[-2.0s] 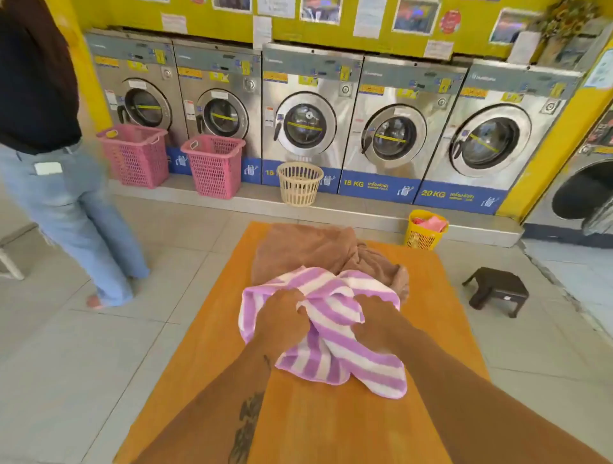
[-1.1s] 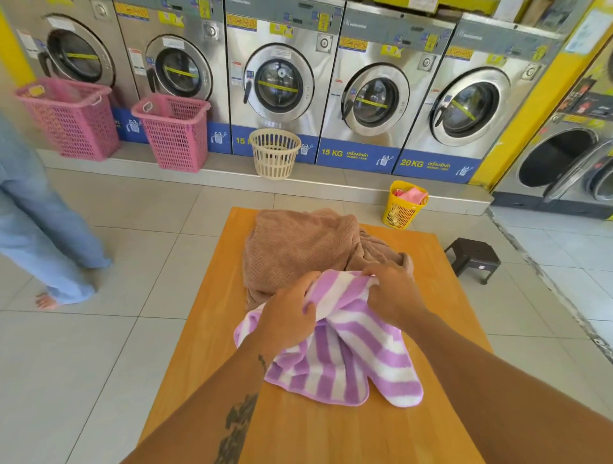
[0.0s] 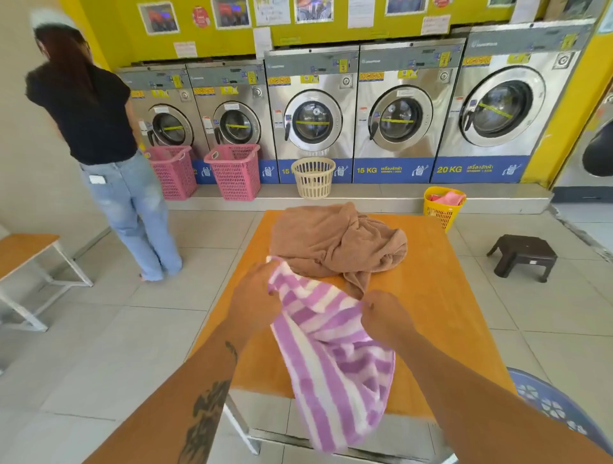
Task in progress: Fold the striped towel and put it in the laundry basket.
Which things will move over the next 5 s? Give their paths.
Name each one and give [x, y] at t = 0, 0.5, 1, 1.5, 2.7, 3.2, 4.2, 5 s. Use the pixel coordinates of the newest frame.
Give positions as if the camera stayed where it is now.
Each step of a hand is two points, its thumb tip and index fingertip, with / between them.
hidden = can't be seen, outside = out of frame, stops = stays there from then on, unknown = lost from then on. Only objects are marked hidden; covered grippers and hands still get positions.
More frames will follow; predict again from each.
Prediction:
purple and white striped towel: [330, 349] [306, 335] [306, 349] [305, 335] [304, 259] [307, 216] [315, 263] [320, 267]
left hand: [268, 290]/[279, 260] [252, 298]/[253, 268] [266, 333]/[274, 307] [259, 276]/[269, 262] [257, 222]/[265, 211] [255, 165]/[254, 170] [258, 232]/[263, 233] [263, 240]/[270, 237]
right hand: [367, 306]/[364, 312] [343, 264]/[337, 257] [337, 347]/[334, 340] [356, 307]/[356, 313] [370, 217]/[363, 219] [391, 160]/[385, 157] [383, 245]/[380, 244] [398, 250]/[380, 242]

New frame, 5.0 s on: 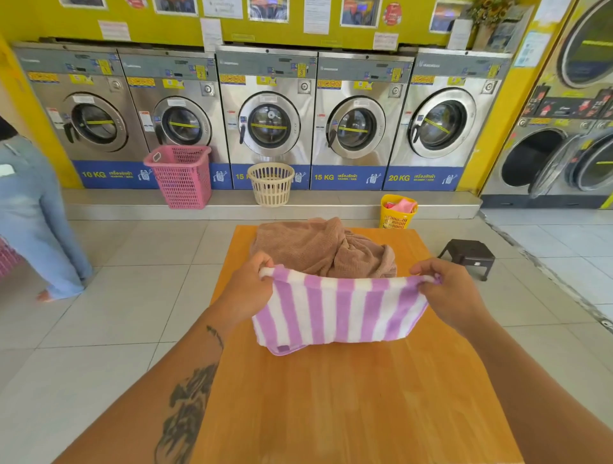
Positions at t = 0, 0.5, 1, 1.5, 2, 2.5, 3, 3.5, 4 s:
purple and white striped towel: [341, 308] [342, 299] [339, 253] [340, 339] [338, 373] [318, 360] [324, 362] [314, 373] [318, 378]
left hand: [264, 277]/[274, 273] [264, 266]/[274, 257] [251, 184]/[256, 185] [232, 403]/[251, 398] [241, 379]/[245, 383] [236, 349]/[235, 333] [275, 346]/[275, 320] [338, 454]/[332, 394] [373, 458]/[352, 417]
right hand: [427, 283]/[410, 276] [442, 272]/[426, 265] [433, 203]/[433, 206] [421, 339]/[423, 338] [397, 326]/[396, 332] [368, 309]/[361, 298] [358, 342]/[353, 326] [353, 367]/[349, 355] [382, 385]/[354, 380]

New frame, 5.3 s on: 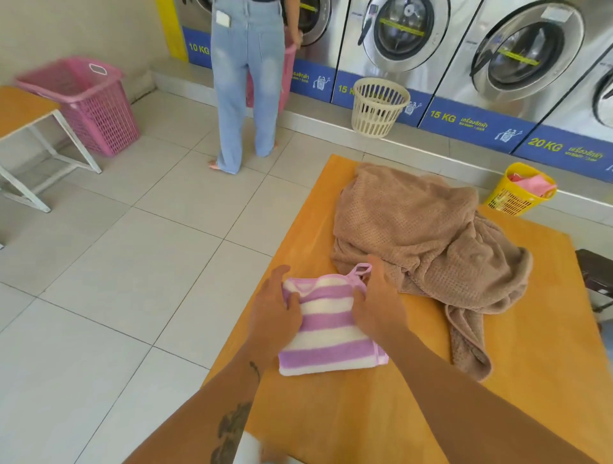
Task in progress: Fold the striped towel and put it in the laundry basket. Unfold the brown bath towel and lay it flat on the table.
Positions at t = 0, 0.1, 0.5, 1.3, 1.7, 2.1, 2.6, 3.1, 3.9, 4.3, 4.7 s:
purple and white striped towel: [329, 323] [325, 326] [326, 328] [437, 385] outside outside outside outside outside stops
left hand: [292, 293]/[292, 268] [291, 289]/[294, 276] [293, 283]/[283, 264] [407, 372]/[417, 338] outside outside outside outside outside outside outside
right hand: [360, 290]/[359, 261] [360, 302]/[349, 271] [362, 311]/[355, 284] [456, 389]/[472, 361] outside outside outside outside outside outside outside

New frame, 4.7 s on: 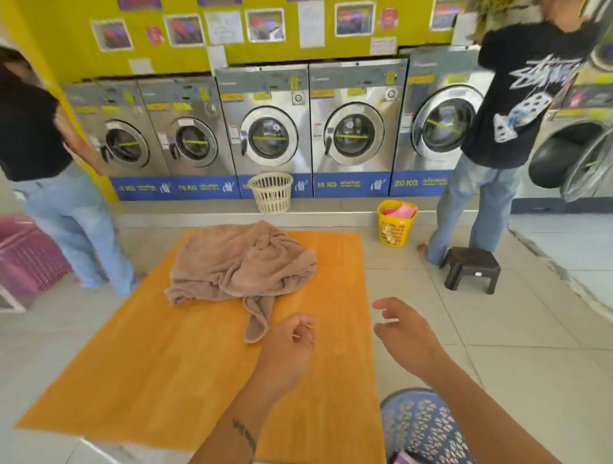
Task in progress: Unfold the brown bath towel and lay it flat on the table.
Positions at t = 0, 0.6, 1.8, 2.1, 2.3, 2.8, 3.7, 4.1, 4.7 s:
brown bath towel: [244, 265] [244, 265] [240, 266] [240, 270] [241, 267] [257, 269] [261, 287] [258, 296] [255, 305]
left hand: [305, 334]/[321, 330] [178, 305]/[190, 301] [225, 270]/[232, 261] [261, 286]/[270, 262] [250, 258]/[252, 255] [263, 269]/[275, 255] [240, 312]/[235, 311] [274, 267]/[284, 264] [264, 278]/[268, 273]
right hand: [379, 325]/[371, 307] [240, 305]/[241, 289] [314, 280]/[327, 271] [286, 293]/[300, 274] [319, 277]/[322, 270] [324, 287]/[327, 264] [308, 290]/[302, 286] [314, 286]/[318, 273] [298, 276]/[298, 287]

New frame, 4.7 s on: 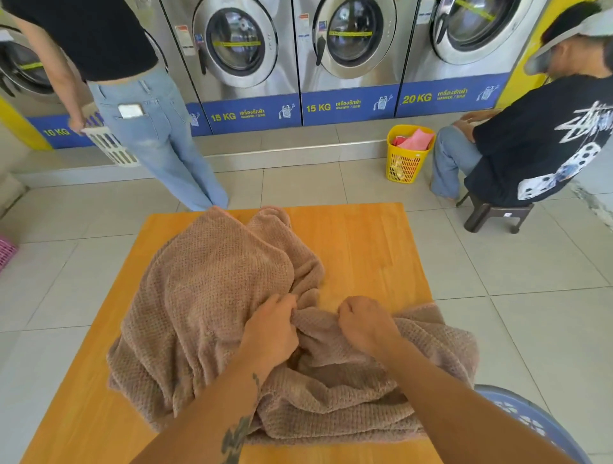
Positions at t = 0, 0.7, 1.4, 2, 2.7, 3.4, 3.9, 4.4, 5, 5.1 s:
brown bath towel: [273, 335] [282, 333] [275, 334] [292, 330] [277, 342] [211, 362] [238, 345] [216, 335] [138, 330] [138, 339]
left hand: [289, 321]/[294, 315] [326, 300]/[331, 286] [315, 324]/[317, 319] [317, 308]/[326, 290] [195, 324]/[190, 307] [90, 333]/[103, 326] [106, 313]/[126, 297] [149, 292]/[163, 257] [61, 313]/[80, 305] [52, 327]/[68, 314]
right hand: [341, 308]/[341, 321] [376, 324]/[378, 332] [358, 317]/[354, 305] [446, 278]/[449, 254] [347, 313]/[347, 280] [143, 344]/[148, 334] [172, 327]/[191, 293] [179, 323]/[190, 305] [58, 395]/[109, 354] [64, 398]/[106, 376]

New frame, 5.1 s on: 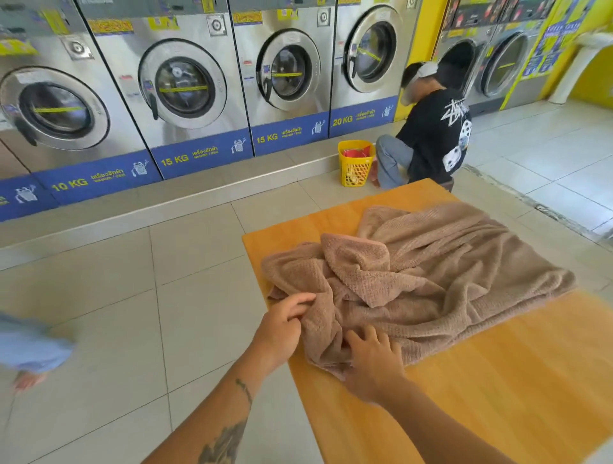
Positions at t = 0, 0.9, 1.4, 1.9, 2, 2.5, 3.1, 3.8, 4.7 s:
brown bath towel: [402, 285] [406, 300] [371, 308] [373, 301] [376, 300] [385, 304] [383, 313] [404, 342] [394, 347]
left hand: [296, 322]/[320, 298] [312, 259]/[315, 267] [276, 324]/[280, 323] [279, 357]/[283, 297] [284, 356]/[285, 297] [264, 308]/[279, 284] [261, 324]/[279, 322] [283, 345]/[291, 325] [323, 370]/[327, 314]
right hand: [340, 374]/[349, 349] [389, 327]/[391, 315] [311, 391]/[317, 366] [322, 409]/[333, 368] [334, 406]/[335, 374] [472, 378]/[473, 372] [400, 408]/[416, 397] [334, 383]/[334, 355] [364, 383]/[385, 359]

